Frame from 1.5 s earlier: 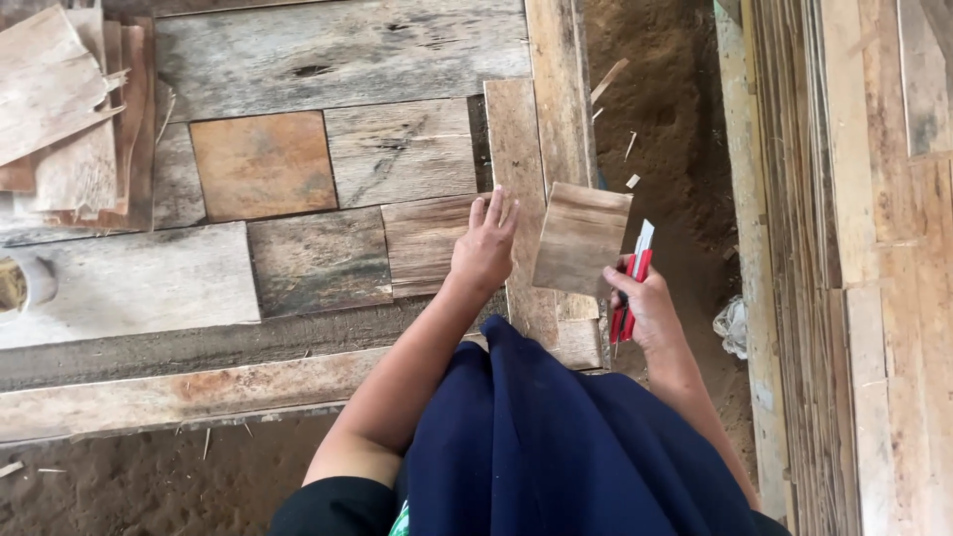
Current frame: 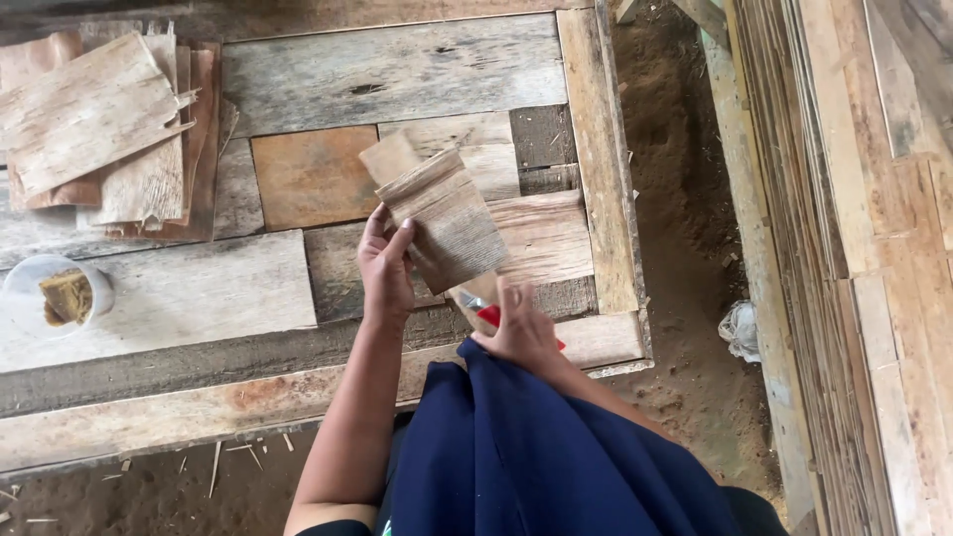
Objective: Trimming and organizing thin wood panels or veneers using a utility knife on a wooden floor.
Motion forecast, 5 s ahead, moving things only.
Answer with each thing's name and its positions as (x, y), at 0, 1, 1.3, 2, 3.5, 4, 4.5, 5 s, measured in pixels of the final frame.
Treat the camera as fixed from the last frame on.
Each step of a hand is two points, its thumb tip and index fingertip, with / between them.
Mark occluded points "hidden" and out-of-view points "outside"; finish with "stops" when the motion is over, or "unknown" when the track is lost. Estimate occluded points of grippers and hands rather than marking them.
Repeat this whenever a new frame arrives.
red utility knife: (497, 317) (626, 196) (624, 196) (623, 187) (592, 279) (668, 264) (643, 263) (628, 272)
small square veneer piece: (442, 222) (576, 150) (573, 146) (577, 140) (580, 148) stops
long narrow veneer strip: (439, 238) (437, 249) (437, 249) (437, 249) (557, 141) (670, 148) (630, 161) (608, 185)
left hand: (409, 226)/(389, 201) (536, 217)/(534, 177) (540, 214)/(539, 177) (541, 215)/(540, 178) (483, 260)/(475, 223) (531, 250)/(514, 208) (550, 214)/(546, 176) (553, 212)/(546, 169)
right hand: (474, 336)/(500, 277) (598, 197)/(604, 188) (599, 197)/(604, 189) (607, 190)/(617, 182) (563, 297)/(601, 235) (631, 265)/(678, 226) (605, 271)/(650, 227) (593, 279)/(635, 235)

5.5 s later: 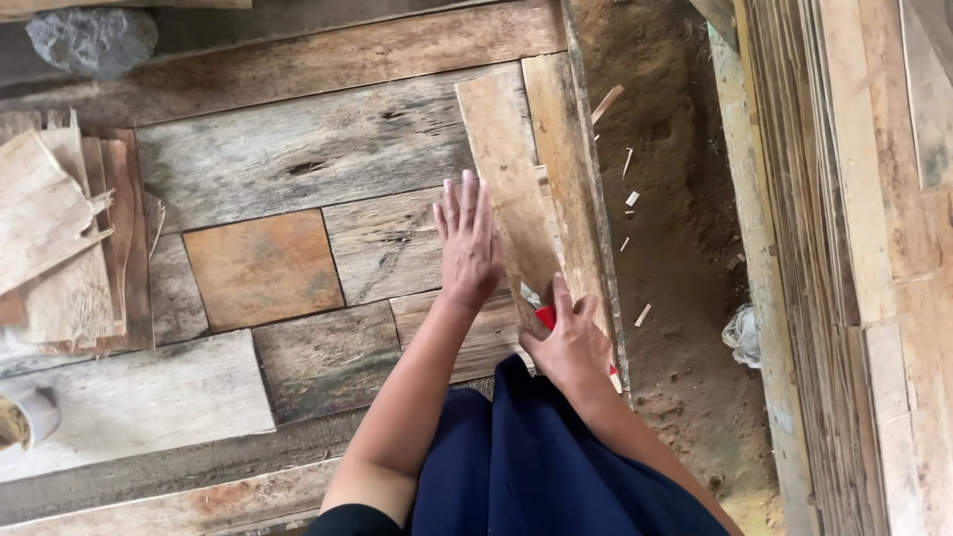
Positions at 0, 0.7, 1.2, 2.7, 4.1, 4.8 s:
left hand: (493, 227)/(486, 181) (521, 229)/(508, 183) (522, 227)/(510, 183) (532, 220)/(518, 169) stops
right hand: (521, 333)/(557, 275) (519, 317)/(559, 257) (518, 314)/(559, 258) (526, 323)/(563, 275) stops

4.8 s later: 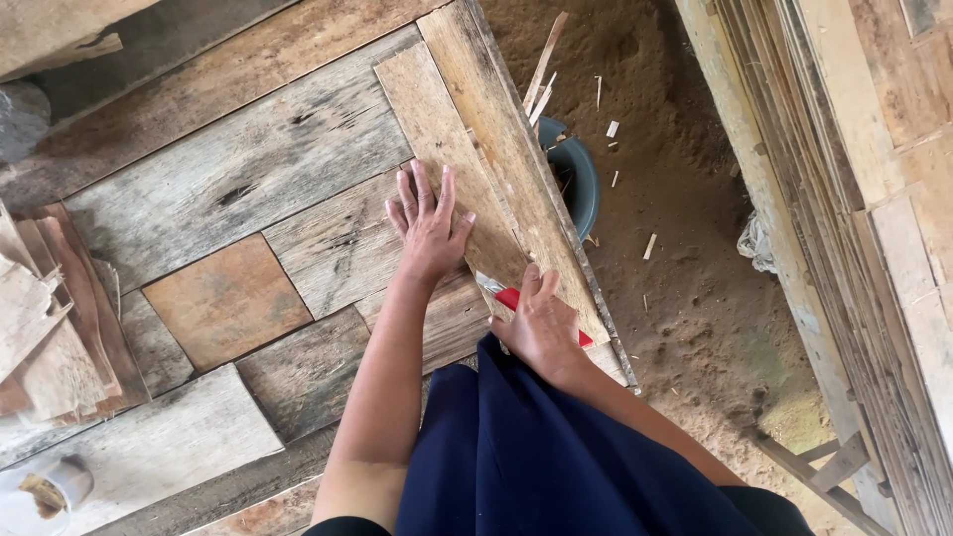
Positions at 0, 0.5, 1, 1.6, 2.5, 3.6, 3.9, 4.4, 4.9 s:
red utility knife: (524, 305) (522, 308) (527, 218) (466, 178) (472, 218) (503, 294) (510, 279) (460, 190) (473, 220)
long narrow veneer strip: (466, 188) (464, 189) (459, 210) (449, 215) (444, 223) stops
left hand: (473, 217)/(448, 167) (473, 217)/(448, 168) (472, 234)/(445, 178) (472, 255)/(451, 185) (442, 250)/(448, 197) (458, 265)/(448, 202) (455, 261)/(452, 205) (450, 249)/(449, 198) (439, 247)/(449, 200)
right hand: (495, 320)/(536, 265) (496, 319)/(533, 266) (520, 226)/(529, 220) (467, 190)/(477, 183) (477, 236)/(485, 232) (508, 309)/(515, 305) (504, 289)/(519, 288) (457, 202)/(475, 193) (469, 232)/(486, 228)

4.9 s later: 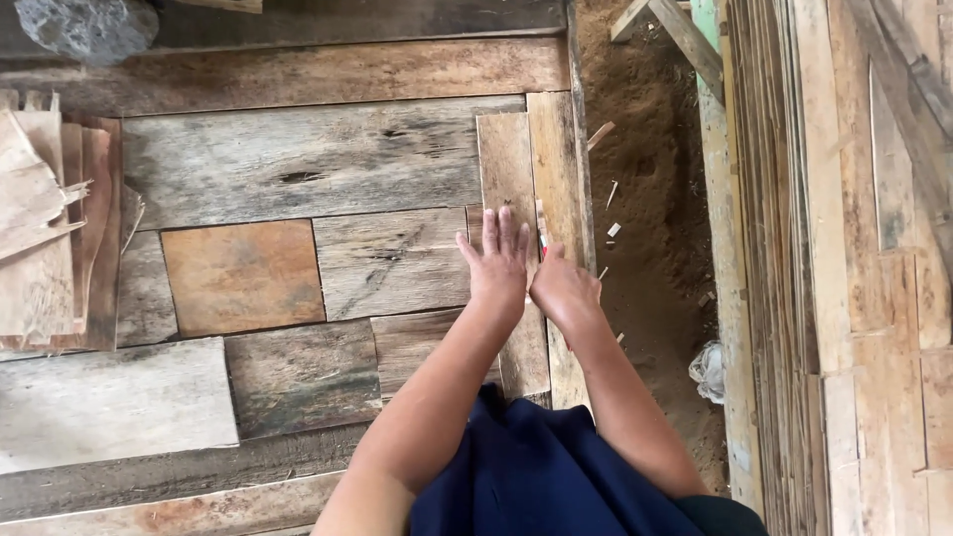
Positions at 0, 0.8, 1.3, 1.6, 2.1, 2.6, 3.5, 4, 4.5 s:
red utility knife: (545, 255) (558, 255) (677, 273) (602, 323) (604, 327) (599, 328) (602, 329) (585, 298) (584, 306)
long narrow veneer strip: (514, 256) (525, 258) (529, 258) (540, 262) stops
thin veneer sliver: hidden (547, 234) (653, 259) (616, 263) hidden hidden hidden hidden hidden
left hand: (505, 270)/(526, 228) (526, 292)/(530, 226) (529, 293)/(532, 226) (538, 293)/(540, 227) (498, 321)/(506, 286) (506, 329)/(510, 296) (500, 328)/(510, 294) stops
right hand: (541, 266)/(552, 265) (548, 263)/(560, 256) (663, 283)/(668, 273) (603, 327)/(597, 313) (601, 327)/(595, 315) (591, 325)/(594, 315) (589, 323)/(594, 317) (580, 300)/(583, 290) (564, 307)/(581, 297)

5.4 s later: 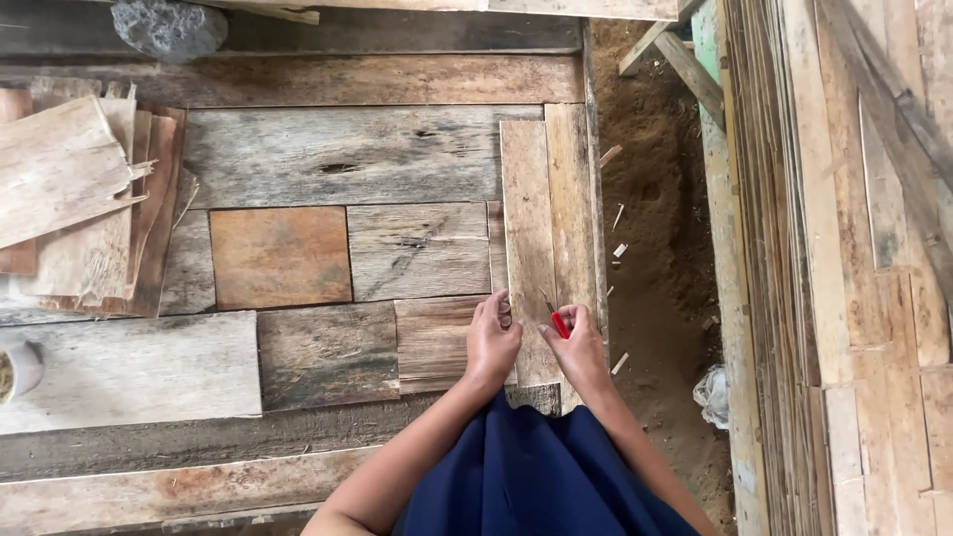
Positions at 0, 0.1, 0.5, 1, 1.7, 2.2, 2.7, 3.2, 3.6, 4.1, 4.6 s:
red utility knife: (561, 326) (561, 328) (616, 320) (627, 324) (619, 278) (537, 261) (525, 275) (509, 321) (507, 327) (540, 337) (635, 357)
long narrow veneer strip: (530, 253) (533, 253) (614, 194) (616, 218) (599, 210) (606, 208) stops
left hand: (524, 324)/(507, 292) (525, 325)/(508, 290) (520, 296)/(527, 276) (523, 273)/(520, 227) (509, 276)/(502, 231) (501, 302)/(493, 264) (501, 302)/(493, 262) (505, 332)/(494, 289) (508, 331)/(492, 287) (506, 336)/(492, 290) (497, 340)/(483, 299)
right hand: (541, 328)/(560, 314) (539, 329)/(558, 315) (595, 308)/(610, 291) (609, 318)/(621, 303) (617, 290)/(633, 268) (540, 272)/(538, 239) (534, 287)/(540, 239) (525, 327)/(515, 282) (522, 329)/(513, 283) (553, 303)/(557, 283) (632, 303)/(640, 290)

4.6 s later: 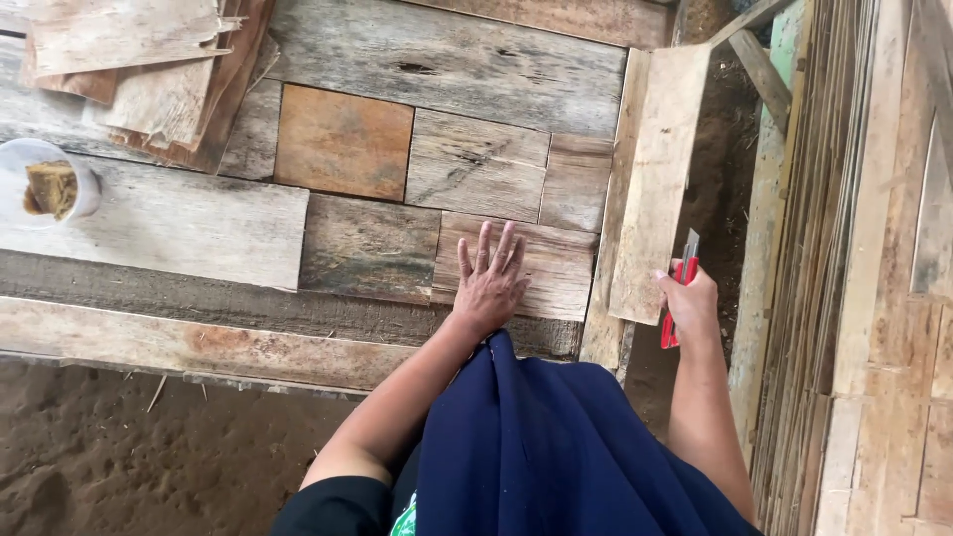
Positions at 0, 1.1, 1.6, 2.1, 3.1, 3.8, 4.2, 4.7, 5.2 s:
red utility knife: (679, 290) (546, 253) (517, 236) (378, 239) (362, 268) stops
long narrow veneer strip: (658, 183) (447, 156) (423, 175) (373, 155) stops
stack of veneer sheets: (141, 52) (141, 52) (141, 52) (141, 52) outside (95, 56) (100, 96) (54, 98) (147, 157)
left hand: (526, 283)/(522, 240) (348, 280)/(347, 246) (135, 241)/(137, 212) outside outside/(10, 0) (21, 128)/(71, 113) (74, 179)/(93, 164) (83, 195)/(86, 183) (178, 258)/(171, 241)
right hand: (659, 278)/(668, 268) (470, 257)/(488, 245) (406, 242)/(429, 229) (226, 174)/(250, 132) (108, 13)/(217, 49) (147, 106)/(218, 76) (196, 104)/(187, 106) (323, 216)/(333, 197) (366, 240)/(375, 186)

